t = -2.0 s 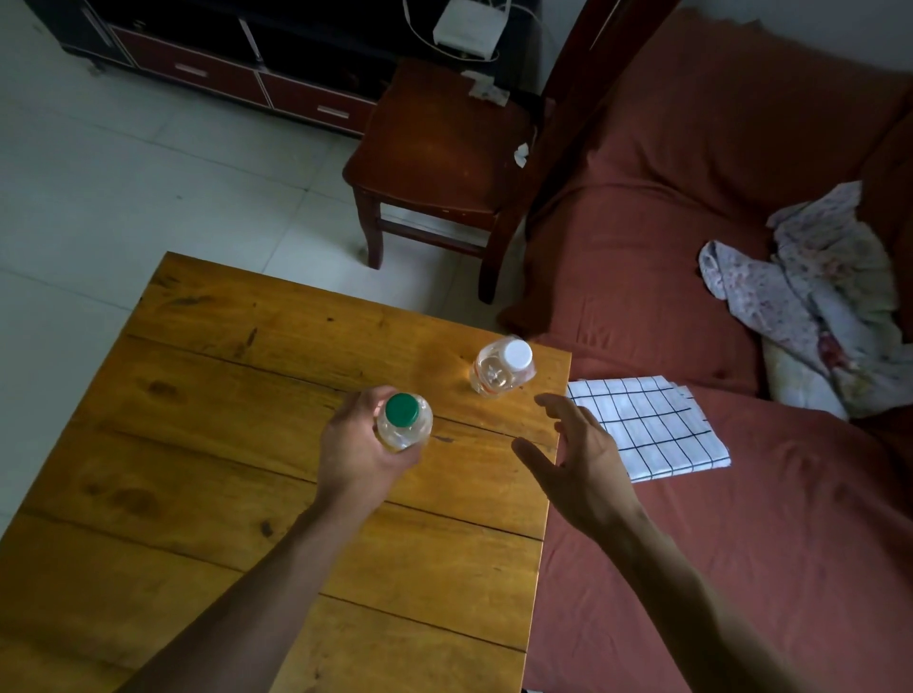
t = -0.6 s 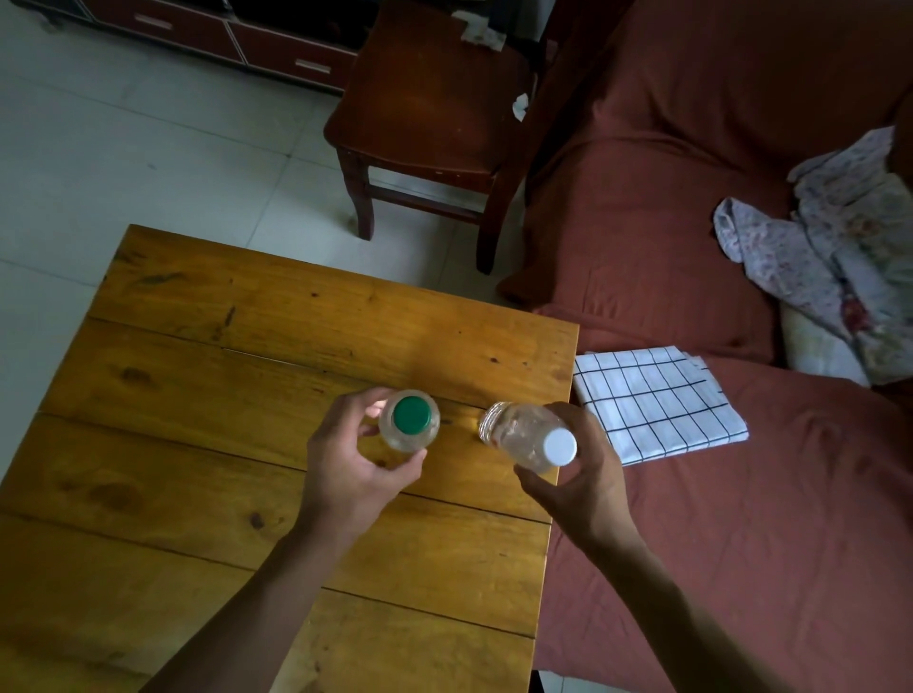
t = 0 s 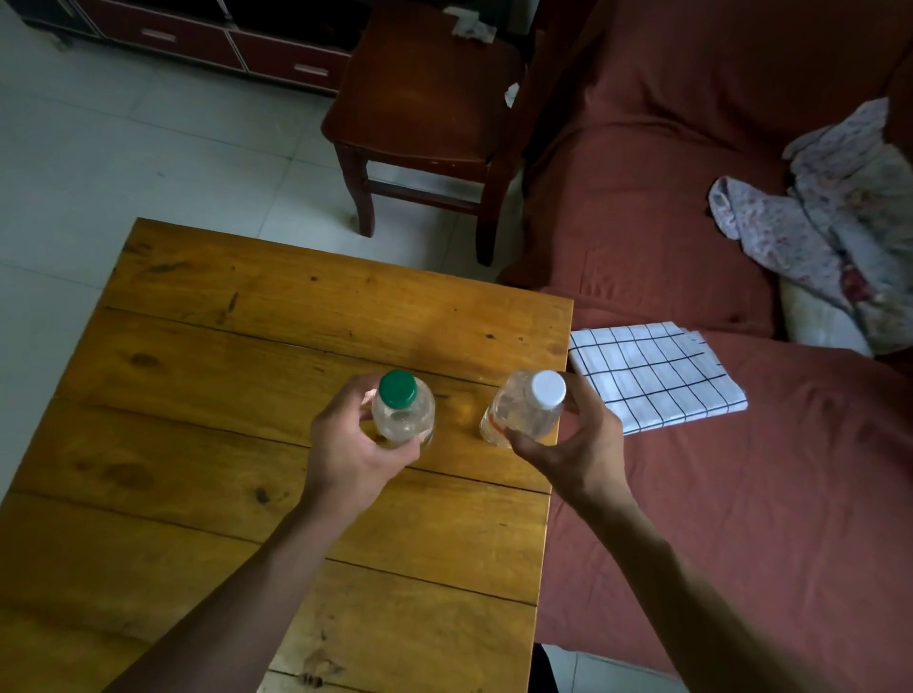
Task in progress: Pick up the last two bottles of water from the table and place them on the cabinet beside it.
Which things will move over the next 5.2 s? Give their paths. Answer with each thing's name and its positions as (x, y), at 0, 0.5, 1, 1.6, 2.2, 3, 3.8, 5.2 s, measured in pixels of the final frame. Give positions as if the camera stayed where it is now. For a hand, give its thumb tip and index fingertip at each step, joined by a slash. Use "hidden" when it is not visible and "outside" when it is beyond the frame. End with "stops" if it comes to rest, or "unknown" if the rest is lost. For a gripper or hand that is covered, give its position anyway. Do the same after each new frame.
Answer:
water bottle with green cap: (404, 410) (378, 416) hidden hidden hidden hidden hidden hidden
water bottle with white cap and red label: (522, 409) (596, 408) hidden hidden hidden hidden hidden hidden
left hand: (424, 439)/(390, 384) (418, 476)/(351, 377) unknown
right hand: (501, 433)/(539, 382) (558, 452)/(639, 370) unknown

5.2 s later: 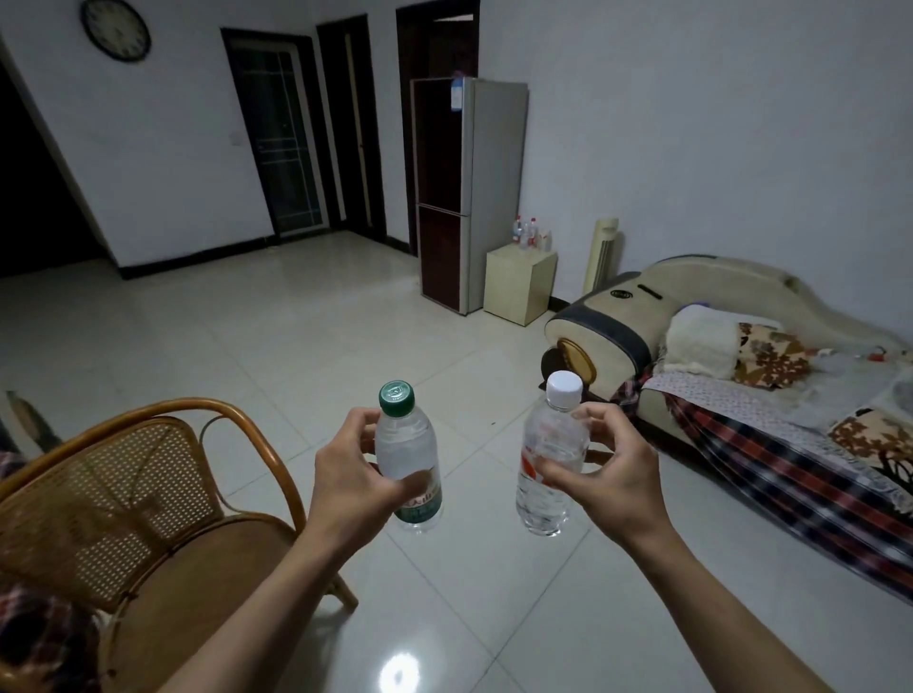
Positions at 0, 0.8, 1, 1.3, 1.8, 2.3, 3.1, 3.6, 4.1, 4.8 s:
water bottle with green cap: (408, 457) (410, 325) (434, 294) (448, 257) (426, 226) (440, 217) (466, 191) (470, 185) (494, 175) (503, 177)
water bottle with white cap and red label: (551, 456) (489, 325) (503, 300) (511, 259) (470, 221) (478, 212) (501, 188) (501, 180) (523, 172) (530, 166)
left hand: (431, 475)/(399, 423) (421, 336)/(407, 311) (445, 303)/(431, 281) (456, 266)/(445, 245) (434, 231)/(423, 217) (446, 223)/(438, 209) (470, 195)/(464, 186) (473, 190)/(469, 180) (497, 178)/(493, 173) (505, 180)/(501, 173)
right hand: (532, 467)/(566, 424) (479, 329)/(504, 305) (493, 303)/(516, 283) (502, 265)/(520, 246) (463, 222)/(478, 210) (472, 214)/(485, 202) (497, 191)/(507, 181) (497, 179)/(507, 176) (519, 170)/(529, 169) (527, 167)/(537, 161)

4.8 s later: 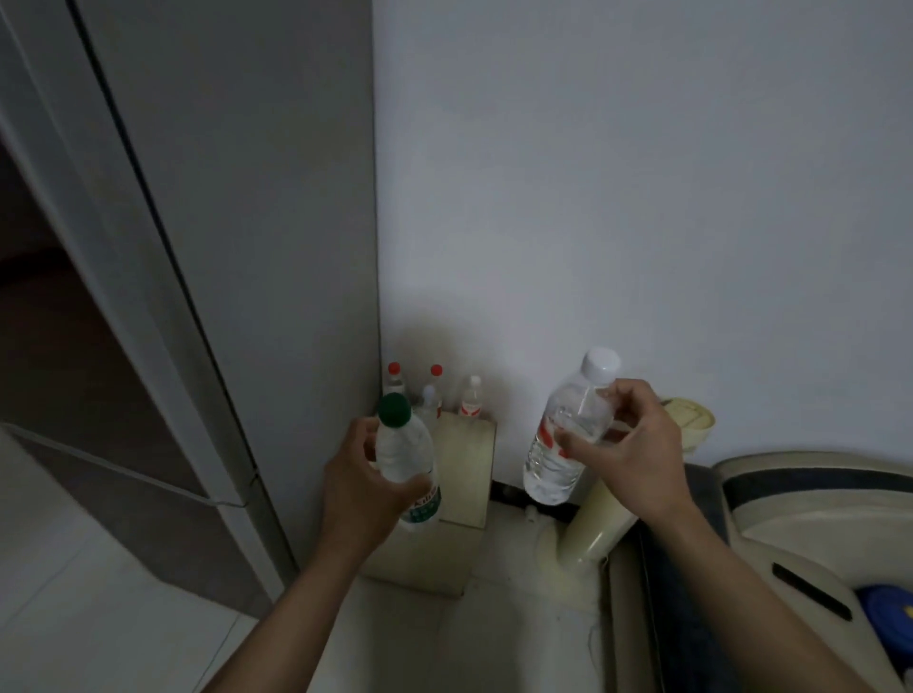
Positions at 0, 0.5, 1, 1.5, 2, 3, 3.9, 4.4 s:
water bottle with green cap: (408, 463) (431, 368) (416, 330) (416, 328) (400, 336) (393, 399) stops
water bottle with white cap and red label: (569, 429) (539, 346) (508, 322) (492, 315) (479, 321) (465, 378) (468, 396) (464, 419)
left hand: (430, 481)/(393, 436) (449, 386)/(427, 355) (430, 344)/(411, 317) (429, 342)/(412, 315) (413, 350)/(395, 324) (404, 411)/(394, 392) stops
right hand: (555, 438)/(593, 395) (527, 352)/(551, 327) (498, 328)/(517, 308) (483, 322)/(502, 299) (470, 328)/(487, 306) (456, 381)/(474, 372) (458, 406)/(473, 388) (455, 428)/(469, 412)

